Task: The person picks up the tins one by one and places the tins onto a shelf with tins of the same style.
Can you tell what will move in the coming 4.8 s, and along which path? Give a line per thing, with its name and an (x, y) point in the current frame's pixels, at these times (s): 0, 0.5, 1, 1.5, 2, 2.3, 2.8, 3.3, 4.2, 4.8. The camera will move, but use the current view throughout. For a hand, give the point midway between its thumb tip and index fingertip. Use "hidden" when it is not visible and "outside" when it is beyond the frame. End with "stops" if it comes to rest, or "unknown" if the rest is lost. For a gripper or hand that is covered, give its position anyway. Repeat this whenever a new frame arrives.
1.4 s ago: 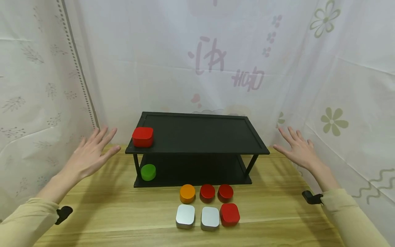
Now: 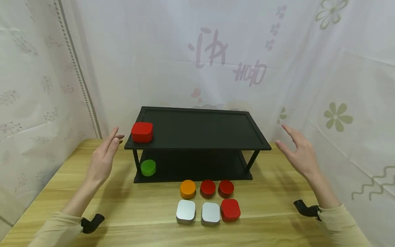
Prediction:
left hand: (111, 133) (115, 137) (119, 139) (123, 141) stops
right hand: (276, 133) (274, 137) (272, 145) (266, 155) (253, 164) (247, 169) (235, 182) (230, 193) (227, 212) (225, 213)

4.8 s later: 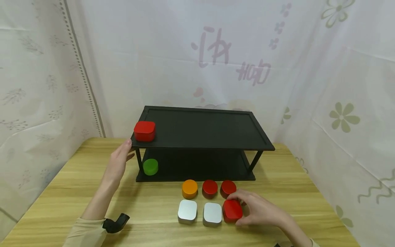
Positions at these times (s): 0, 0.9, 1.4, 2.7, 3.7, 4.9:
red square tin: (233, 210) (233, 208) (234, 203) (227, 183) (214, 158) (200, 133)
right hand: (227, 214) (227, 211) (227, 205) (220, 183) (209, 159) (195, 132)

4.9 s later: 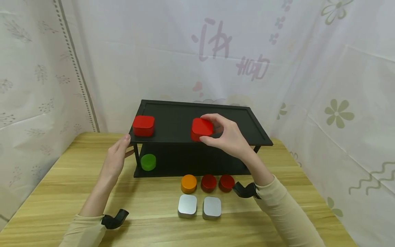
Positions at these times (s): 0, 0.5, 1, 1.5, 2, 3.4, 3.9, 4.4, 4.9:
red square tin: (202, 130) (195, 127) (187, 125) (183, 126) (179, 127) stops
right hand: (197, 128) (189, 125) (181, 123) (177, 125) (174, 125) (175, 124) (180, 124) (190, 129) (203, 137)

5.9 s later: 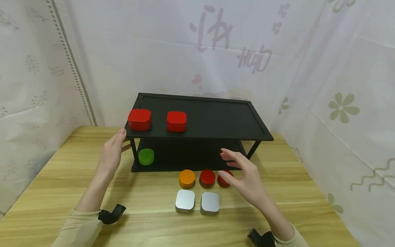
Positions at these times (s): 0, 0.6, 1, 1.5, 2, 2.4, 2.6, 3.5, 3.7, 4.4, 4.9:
right hand: (216, 162) (215, 171) (211, 178) (208, 185) (204, 195) (202, 200) (203, 203) (204, 206) (204, 206) (204, 205) (203, 202)

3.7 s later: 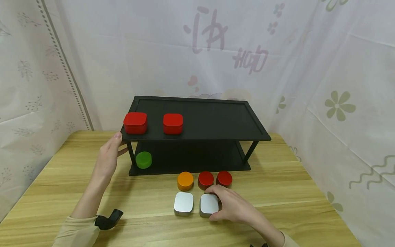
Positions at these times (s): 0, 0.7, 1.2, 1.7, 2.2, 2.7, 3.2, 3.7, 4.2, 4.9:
silver square tin: (209, 205) (209, 204) (209, 202) (208, 197) (207, 195) (208, 192) (210, 186) (211, 178) (214, 169) (217, 155)
right hand: (203, 208) (202, 207) (202, 204) (201, 199) (199, 197) (201, 194) (203, 188) (204, 180) (207, 170) (210, 156)

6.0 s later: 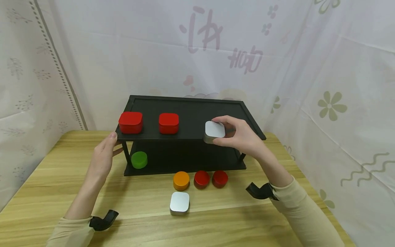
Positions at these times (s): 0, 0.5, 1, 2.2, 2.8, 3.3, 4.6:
silver square tin: (214, 132) (213, 124) (210, 122) (206, 123) stops
right hand: (208, 133) (207, 125) (204, 122) (200, 122) (199, 122) (201, 119) (217, 130)

